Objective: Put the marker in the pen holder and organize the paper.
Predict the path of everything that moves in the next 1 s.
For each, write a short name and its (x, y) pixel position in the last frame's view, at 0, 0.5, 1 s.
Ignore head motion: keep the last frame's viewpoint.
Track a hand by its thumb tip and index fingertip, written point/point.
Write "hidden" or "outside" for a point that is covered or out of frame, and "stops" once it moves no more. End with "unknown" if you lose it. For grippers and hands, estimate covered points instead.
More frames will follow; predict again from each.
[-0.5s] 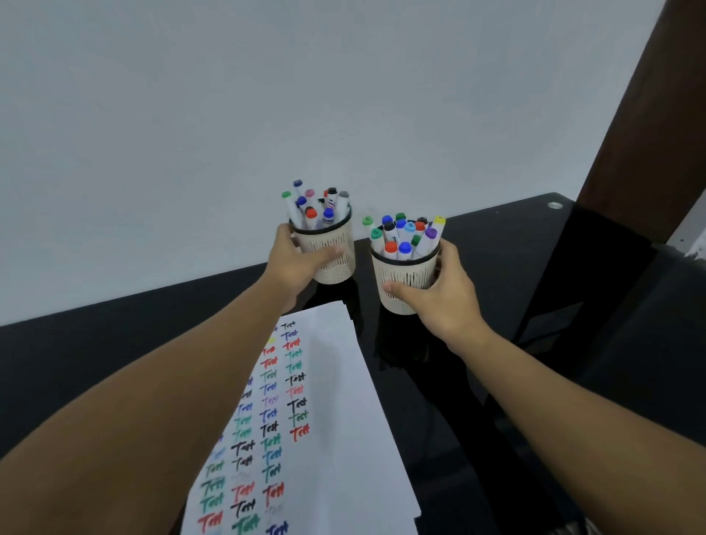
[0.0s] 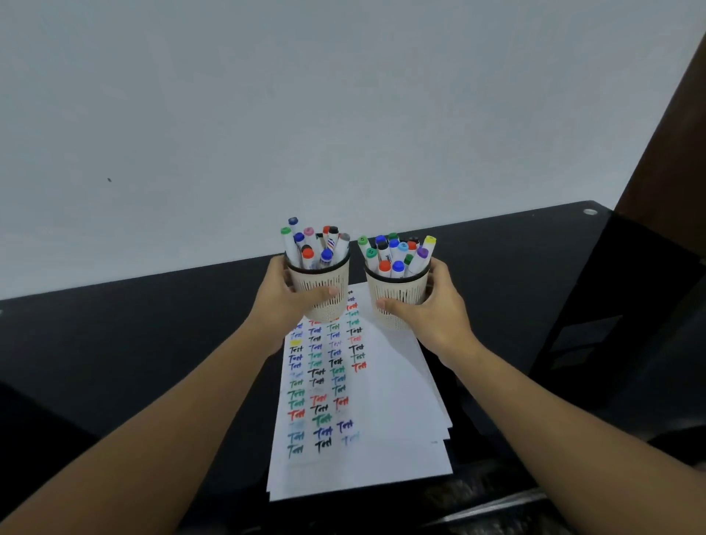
cream pen holder with markers: (320, 285) (303, 330) (290, 335)
cream pen holder with markers: (396, 287) (378, 322) (366, 324)
left hand: (337, 291)/(308, 260) (325, 335)/(292, 300) (259, 337)/(192, 255)
right hand: (380, 303)/(415, 257) (362, 331)/(398, 284) (454, 244)/(494, 191)

